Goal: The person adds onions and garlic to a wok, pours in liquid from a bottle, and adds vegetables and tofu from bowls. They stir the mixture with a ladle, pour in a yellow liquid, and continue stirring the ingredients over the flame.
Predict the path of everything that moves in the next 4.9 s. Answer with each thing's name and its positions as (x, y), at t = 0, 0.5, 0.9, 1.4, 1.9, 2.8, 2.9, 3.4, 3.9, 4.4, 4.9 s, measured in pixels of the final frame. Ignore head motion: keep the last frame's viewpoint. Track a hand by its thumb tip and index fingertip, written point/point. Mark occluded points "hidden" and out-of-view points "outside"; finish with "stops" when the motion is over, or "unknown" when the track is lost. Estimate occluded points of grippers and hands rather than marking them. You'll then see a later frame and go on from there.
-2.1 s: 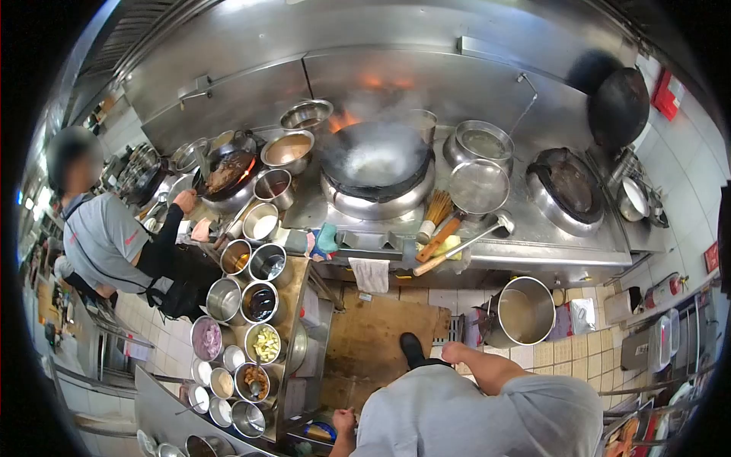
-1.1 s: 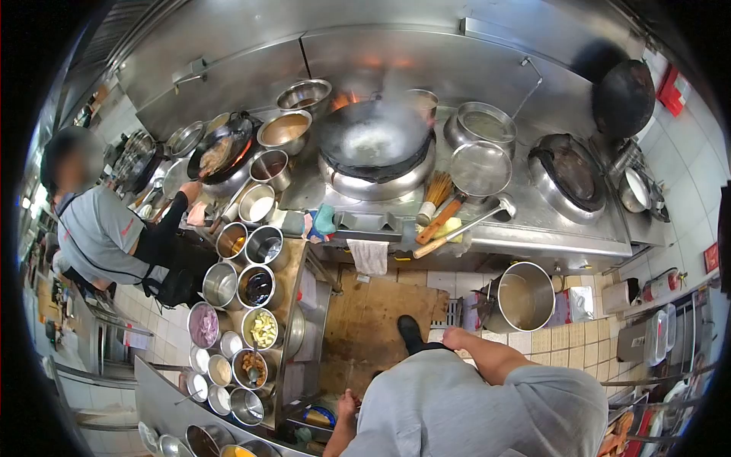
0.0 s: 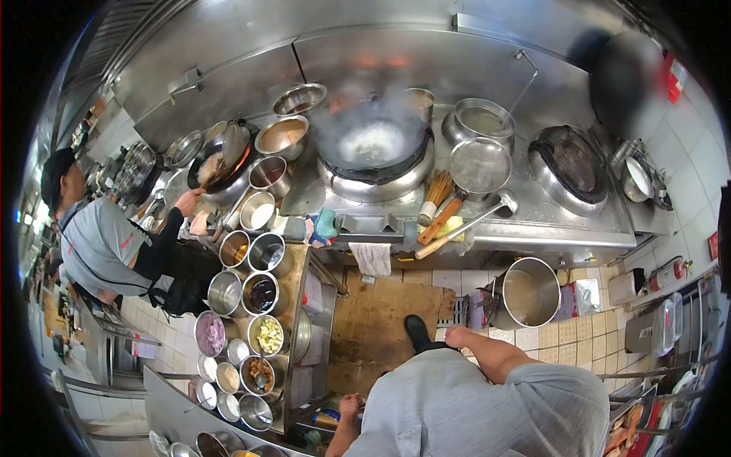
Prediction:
long metal ladle with wooden handle: (469, 224) (469, 224) (469, 224) (469, 224) (469, 224) (469, 224) (474, 226) (484, 225) (508, 198) (412, 168) (388, 166)
left hand: (358, 392)/(357, 394) (358, 394)/(358, 396) (360, 391)/(359, 392) (360, 386)/(360, 389) (362, 379)/(361, 381) (367, 311)/(355, 309) (372, 300)/(363, 299) (407, 273)/(408, 265) (411, 271)/(413, 263) (380, 259)/(376, 265) (333, 224)/(317, 210)
right hand: (448, 340)/(449, 340) (447, 340)/(447, 340) (447, 339)/(447, 339) (450, 337)/(451, 338) (449, 332)/(449, 332) (437, 260)/(430, 254) (440, 251)/(431, 245) (452, 234)/(454, 236) (473, 229)/(474, 224) (413, 180)/(413, 182) (404, 159)/(389, 160)

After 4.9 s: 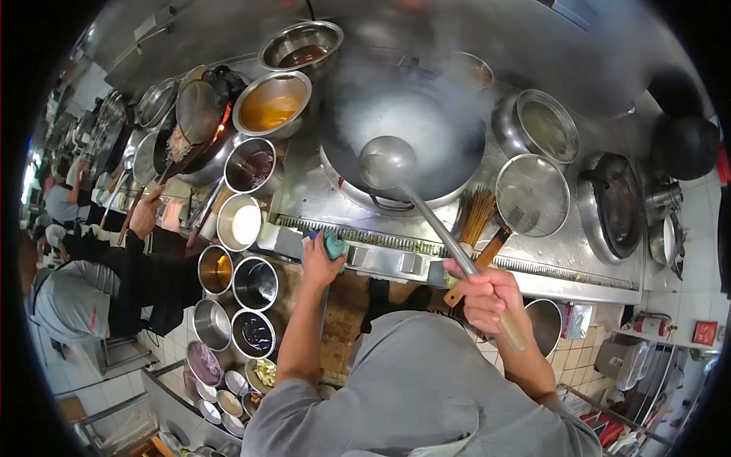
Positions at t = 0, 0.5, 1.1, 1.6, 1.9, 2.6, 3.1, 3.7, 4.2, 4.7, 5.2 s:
long metal ladle with wooden handle: (434, 222) (510, 249) (514, 245) (529, 225) (496, 242) (519, 250) (535, 243) (504, 240) (446, 177) (297, 137) (298, 119)
teal cloth: (332, 244) (362, 225) (378, 206) (391, 229) (411, 236) (465, 211) (496, 185) (427, 216) (369, 247) (368, 230) (368, 215)
large black wok: (402, 135) (402, 135) (406, 136) (409, 144) (430, 146) (487, 142) (511, 128) (464, 149) (402, 152) (405, 134) (412, 133)
clump of white enoki mushrooms: hidden hidden hidden hidden hidden (516, 184) (536, 208) stops
left hand: (341, 256)/(319, 234) (342, 202)/(363, 212) (386, 193)/(384, 195) (398, 217)/(395, 218) (419, 226)/(412, 226) (476, 205)/(472, 201) (506, 189)/(503, 174) (442, 207)/(434, 203) (378, 234)/(370, 234) (375, 194)/(380, 191) (378, 192)/(389, 191)
right hand: (476, 276)/(452, 264) (525, 341)/(516, 312) (512, 333)/(516, 306) (529, 312)/(533, 285) (518, 333)/(517, 302) (524, 322)/(524, 294) (531, 316)/(536, 281) (515, 317)/(520, 287) (480, 277)/(487, 236) (290, 174)/(298, 145) (278, 149)/(287, 130)

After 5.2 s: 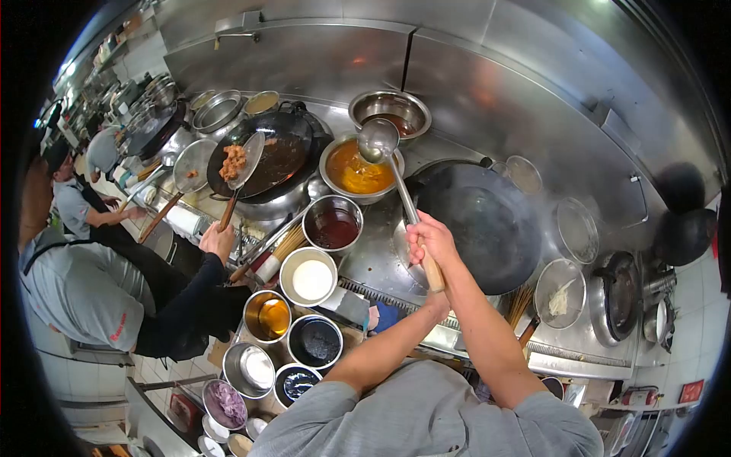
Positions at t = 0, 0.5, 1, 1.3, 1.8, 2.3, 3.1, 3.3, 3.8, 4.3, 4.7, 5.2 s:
long metal ladle with wooden handle: (404, 197) (490, 236) (517, 267) (529, 279) (522, 320) (527, 311) (535, 297) (531, 300) (501, 322) (445, 352) (356, 384) (356, 384)
teal cloth: (456, 300) (455, 288) (455, 289) (413, 303) (389, 312) (387, 313) (392, 326) stops
handful of sliced red onion: hidden hidden hidden hidden hidden hidden hidden hidden hidden (236, 397) (222, 402) (217, 405)
left hand: (453, 278)/(460, 279) (462, 278)/(462, 282) (463, 278)/(459, 281) (427, 293)/(411, 290) (389, 325)/(391, 296) (388, 329)/(394, 299) (409, 413)/(400, 405) (366, 435)/(358, 430) (231, 409)/(218, 399) (235, 407)/(227, 400) (224, 408)/(217, 402) (220, 410)/(214, 408)
right hand: (410, 229)/(408, 210) (500, 288)/(494, 261) (515, 305)/(516, 286) (530, 327)/(535, 300) (516, 337)/(518, 334) (509, 343)/(508, 341) (517, 336)/(519, 332) (513, 342)/(515, 338) (483, 362)/(486, 359) (445, 403)/(448, 396) (402, 439)/(397, 415) (394, 423)/(389, 395)

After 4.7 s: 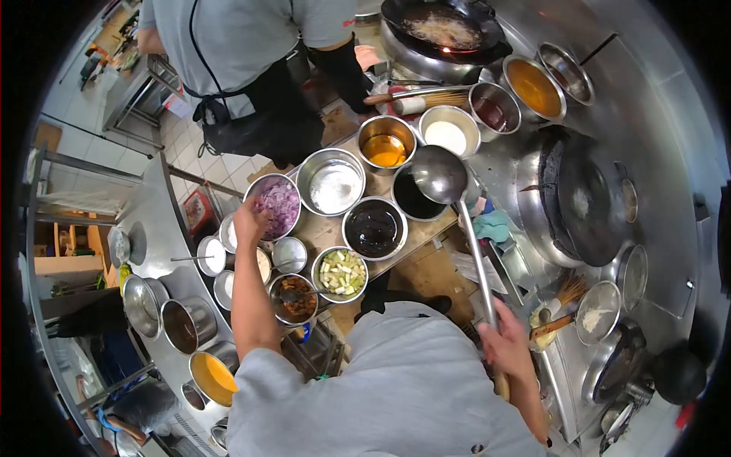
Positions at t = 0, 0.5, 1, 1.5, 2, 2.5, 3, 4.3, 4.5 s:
long metal ladle with wooden handle: (472, 243) (457, 248) (466, 253) (483, 257) (603, 289) (613, 276) (610, 281) (447, 201) (486, 213)
handful of sliced red onion: (260, 210) (253, 210) (248, 209) (256, 194) (526, 170) (580, 206) stops
left hand: (266, 213)/(262, 203) (261, 212)/(256, 207) (257, 209)/(252, 204) (273, 193)/(265, 188) (570, 202)/(571, 191) (600, 215)/(606, 209) (581, 262)/(594, 246) (350, 333)/(348, 332) (355, 332)/(355, 331)
right hand: (483, 327)/(485, 300) (468, 310)/(479, 279) (474, 312)/(479, 282) (501, 315)/(494, 287) (592, 338)/(591, 313) (599, 301)/(609, 287) (598, 310)/(600, 291) (466, 225)/(458, 207) (507, 242)/(494, 222)

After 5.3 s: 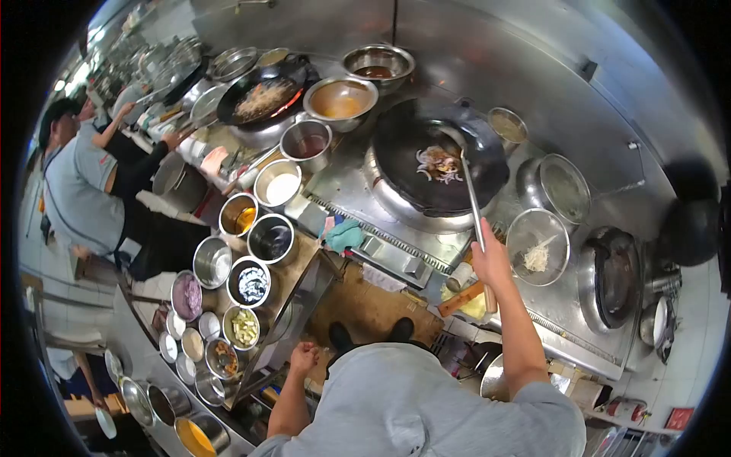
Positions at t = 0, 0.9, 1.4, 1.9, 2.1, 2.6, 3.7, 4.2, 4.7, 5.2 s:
long metal ladle with wooden handle: (473, 203) (278, 310) (277, 308) (295, 293) (362, 255) (479, 204) (602, 230) (605, 237) (604, 236) (594, 226)
left hand: (315, 349)/(313, 345) (306, 377)/(306, 379) (304, 376)/(303, 377) (306, 378)/(306, 380) (307, 366)/(309, 367) (351, 318)/(348, 313) (351, 338)/(344, 341) (349, 352)/(345, 356) (353, 341)/(352, 338) (346, 335)/(345, 337)
right hand: (477, 245)/(487, 217) (315, 341)/(304, 313) (314, 343)/(307, 316) (340, 323)/(325, 304) (412, 300)/(393, 277) (486, 249)/(492, 224) (600, 233)/(600, 237) (603, 236)/(604, 240) (604, 237)/(604, 242) (596, 234)/(596, 241)

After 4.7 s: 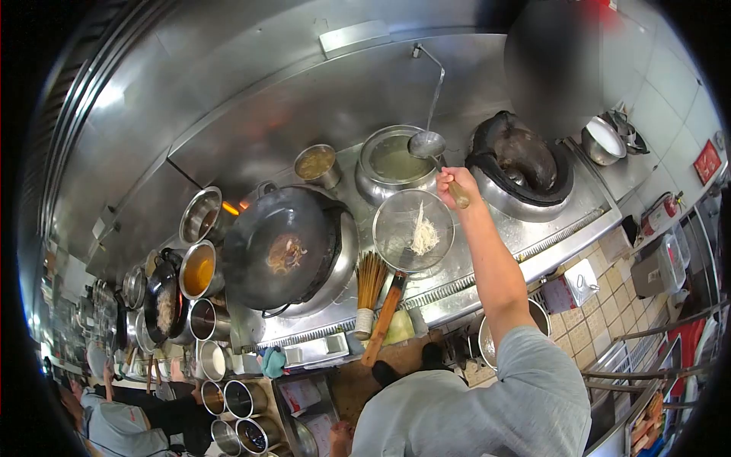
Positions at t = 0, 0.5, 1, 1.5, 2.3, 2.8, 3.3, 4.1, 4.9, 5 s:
long metal ladle with wooden handle: (441, 167) (401, 186) (324, 244) (325, 230) (438, 161) (437, 162) (437, 161) (436, 164) (424, 177) (412, 186)
left hand: (346, 422)/(344, 421) (347, 419)/(349, 419) (348, 419)/(352, 419) (354, 427)/(356, 428) (341, 423)/(343, 420) (344, 424)/(344, 423) (344, 423)/(345, 422) (347, 425)/(346, 424) (353, 413)/(353, 413) (354, 401)/(353, 401)
right hand: (442, 167)/(445, 171) (411, 189)/(415, 197) (340, 253)/(340, 245) (345, 244)/(343, 236) (440, 158)/(442, 159) (441, 157)/(443, 159) (442, 157)/(444, 159) (441, 158)/(444, 161) (432, 171)/(435, 175) (425, 178)/(426, 183)

